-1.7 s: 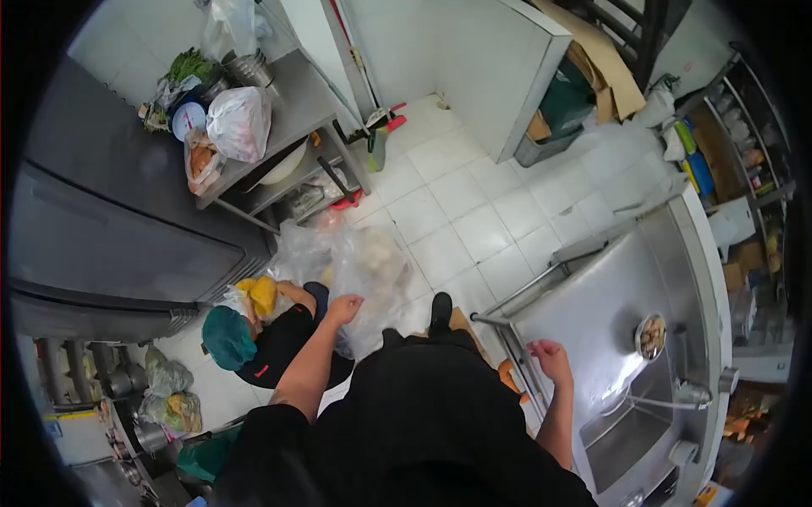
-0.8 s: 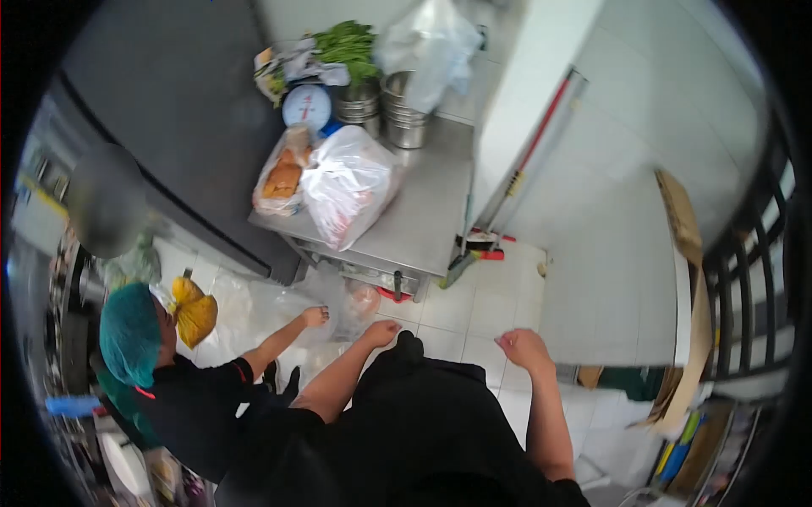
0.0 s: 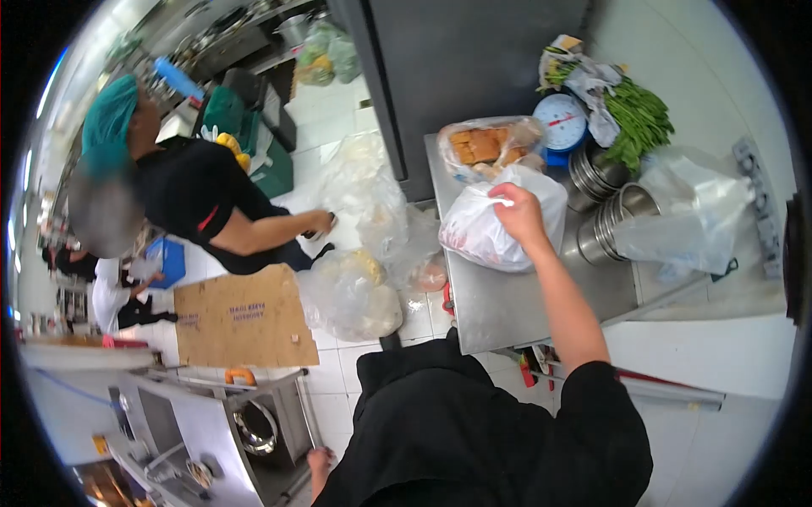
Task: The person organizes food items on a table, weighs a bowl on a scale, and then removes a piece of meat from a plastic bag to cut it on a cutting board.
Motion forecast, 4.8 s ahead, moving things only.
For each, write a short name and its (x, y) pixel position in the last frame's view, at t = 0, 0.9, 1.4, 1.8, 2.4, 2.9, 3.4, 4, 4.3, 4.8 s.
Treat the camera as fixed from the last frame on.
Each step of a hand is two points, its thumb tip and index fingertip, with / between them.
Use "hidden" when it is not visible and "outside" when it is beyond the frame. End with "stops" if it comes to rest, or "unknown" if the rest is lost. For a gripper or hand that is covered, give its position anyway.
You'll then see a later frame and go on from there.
white knotted plastic bag of meat: (500, 222) (418, 350) (397, 339) (467, 273) (533, 264) (536, 260) (536, 257) (539, 250) stops
left hand: (312, 442)/(317, 445) (297, 430)/(302, 431) (298, 433)/(303, 434) (307, 407)/(311, 409) (316, 377)/(319, 381) (309, 346)/(313, 348) (349, 401)/(352, 403) (362, 440)/(366, 442) (354, 435)/(357, 435) (324, 442)/(328, 443)
right hand: (498, 207)/(493, 195) (426, 374)/(429, 366) (399, 344)/(401, 337) (498, 263)/(501, 254) (523, 254)/(524, 249) (525, 249)/(525, 248) stops

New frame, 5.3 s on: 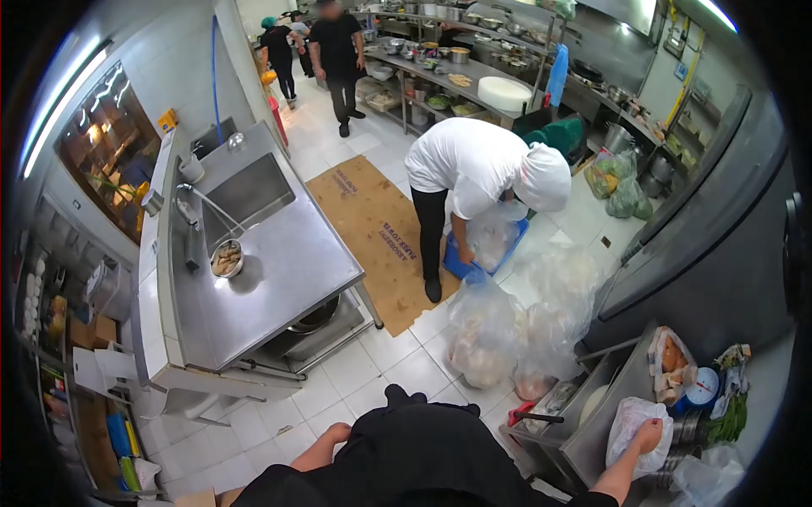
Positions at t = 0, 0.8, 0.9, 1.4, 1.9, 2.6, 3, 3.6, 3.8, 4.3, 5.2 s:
white knotted plastic bag of meat: (638, 436) (641, 437) (640, 437) (639, 437) (639, 440) (640, 440) (648, 448) (654, 442) (650, 439) (655, 438) (631, 459)
paper-wrapped bunch of leafy greens: (731, 399) (731, 399) (731, 399) (731, 399) (731, 399) (731, 399) (731, 399) (731, 399) (731, 401) (734, 392) (651, 417)
left hand: (355, 430)/(352, 433) (390, 421)/(386, 423) (398, 430)/(393, 431) (391, 430)/(387, 434) (398, 439)/(392, 438) (390, 435)/(384, 435) (454, 397)/(444, 398) (718, 391)/(746, 379) (723, 378)/(748, 382) (727, 378)/(742, 369) (631, 409)/(649, 390)
right hand: (654, 421)/(652, 423) (656, 421)/(655, 422) (657, 420)/(656, 419) (650, 422)/(651, 419) (645, 422)/(645, 420) (641, 421)/(644, 419) (644, 427)/(645, 425) (646, 428)/(648, 427) (642, 427)/(646, 425) (646, 427)/(650, 426) (615, 476)/(617, 471)

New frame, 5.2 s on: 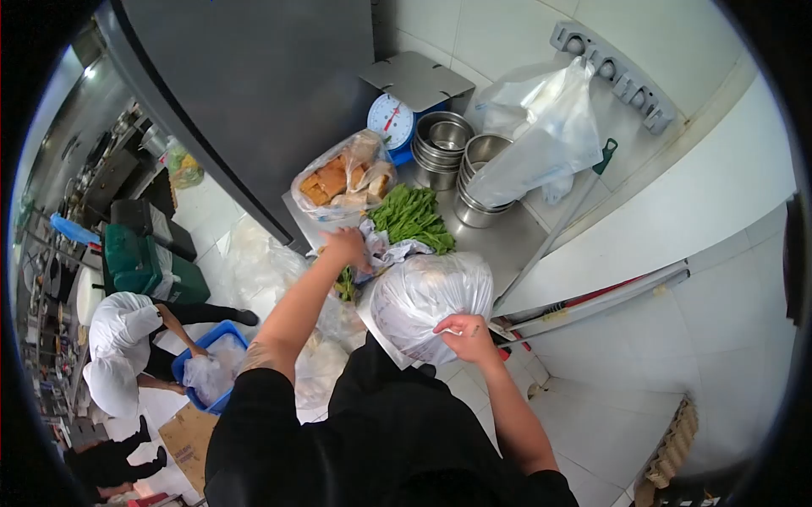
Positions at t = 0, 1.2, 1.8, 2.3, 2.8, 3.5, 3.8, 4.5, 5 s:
white knotted plastic bag of meat: (429, 304) (427, 298) (428, 300) (425, 298) (410, 269) (410, 57) (417, 62) (418, 67) (416, 79)
blue dial kitchen scale: (395, 122) (395, 115) (402, 132) (401, 128) (403, 142) stops
left hand: (371, 268)/(357, 230) (418, 104)/(401, 105) (425, 112)/(423, 114) (409, 123)/(420, 135) (343, 295)/(341, 269) (359, 53)/(381, 64) (364, 56)/(385, 64) (364, 60)/(383, 77) (345, 69)/(353, 86)
right hand: (445, 335)/(438, 331) (436, 318)/(433, 312) (435, 319)/(431, 313) (433, 310)/(428, 303) (426, 181)/(422, 175) (404, 2)/outside (394, 9)/outside (405, 53)/(403, 29) (427, 74)/(450, 52)

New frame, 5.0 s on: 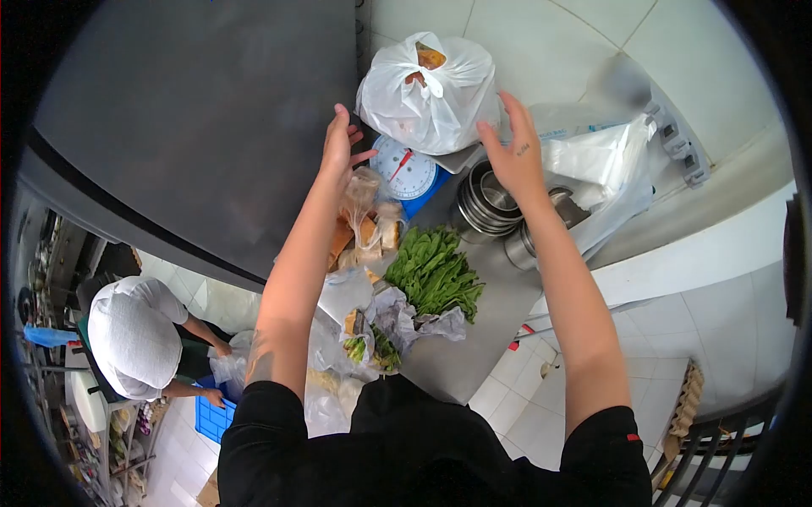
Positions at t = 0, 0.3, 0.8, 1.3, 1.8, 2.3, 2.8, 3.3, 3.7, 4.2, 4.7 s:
left hand: (343, 104)/(345, 119) (354, 125)/(351, 133) (351, 132)/(360, 142) (377, 167)/(371, 158) (372, 197)/(379, 175) (366, 212)/(368, 187) (365, 212)/(366, 186) (363, 213)/(362, 189) (362, 213)/(362, 189) (362, 214)/(363, 190) (370, 214)/(363, 189)
right hand: (481, 124)/(505, 92) (488, 154)/(508, 139) (466, 180)/(461, 184) (402, 281)/(400, 268) (395, 309)/(393, 299) (391, 314)/(390, 303) (391, 316)/(388, 304) (386, 319)/(384, 308) (385, 328)/(380, 312) (394, 341)/(390, 327) (398, 121)/(389, 71)

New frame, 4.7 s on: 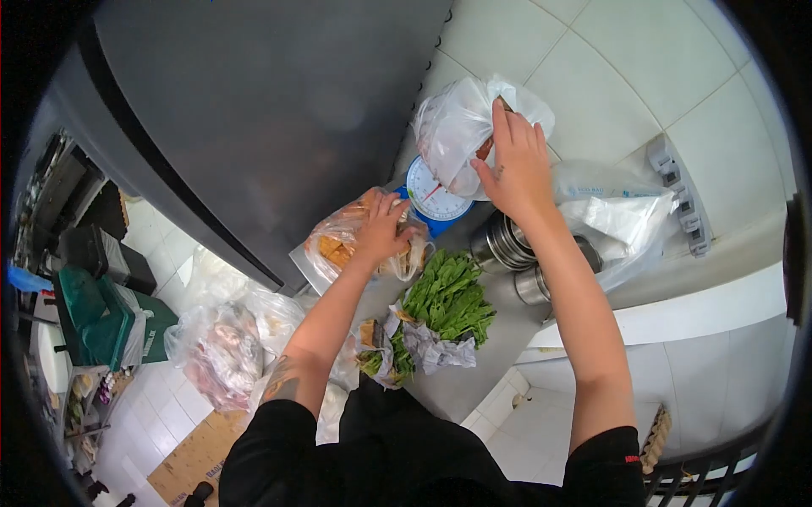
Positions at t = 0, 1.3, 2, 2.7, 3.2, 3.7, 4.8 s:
white knotted plastic bag of meat: (480, 136) (481, 213) (398, 451) (298, 496) (212, 493) (113, 474) hidden
left hand: (410, 229)/(408, 203) (425, 271)/(433, 251) outside/(386, 491) outside outside outside unknown
right hand: (488, 153)/(499, 106) (584, 257)/(584, 241) (412, 502)/(407, 498) outside (174, 489)/(171, 490) (93, 468)/(94, 471) unknown

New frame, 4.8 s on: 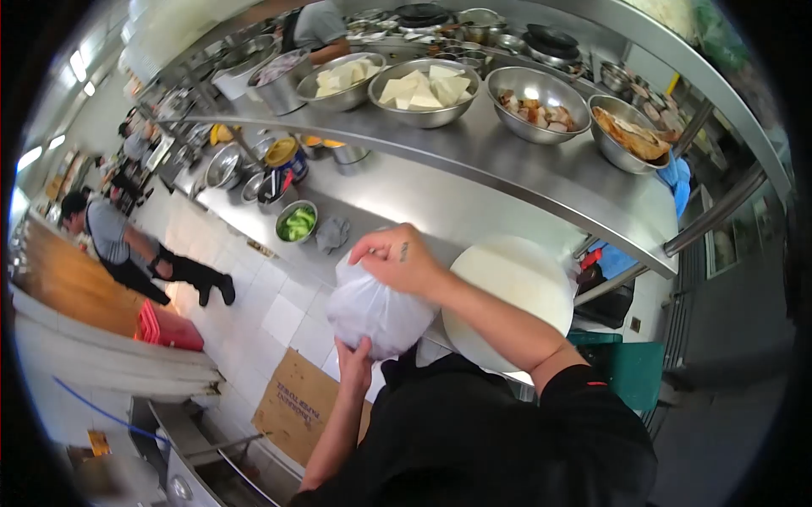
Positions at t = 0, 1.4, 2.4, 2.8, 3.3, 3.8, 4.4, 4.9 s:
white knotted plastic bag of meat: (381, 304) (532, 234) (534, 229) (548, 233) (548, 234) (535, 226) (535, 229) (514, 227)
steel cleaver with dark handle: hidden (554, 362) (546, 367) (578, 358) (553, 323) (558, 258) (548, 260) (532, 242)
left hand: (366, 337)/(348, 320) (528, 205)/(523, 196) (454, 234)/(461, 225) (535, 245)/(547, 229) (539, 240)/(536, 229) (532, 239)/(526, 236) (520, 239)/(518, 235) (502, 233)/(498, 231)
right hand: (367, 258)/(357, 260) (509, 255)/(517, 246) (561, 363)/(568, 360) (590, 360)/(598, 356) (539, 361)/(541, 358) (551, 277)/(558, 274) (540, 285)/(547, 284) (529, 260)/(537, 255)

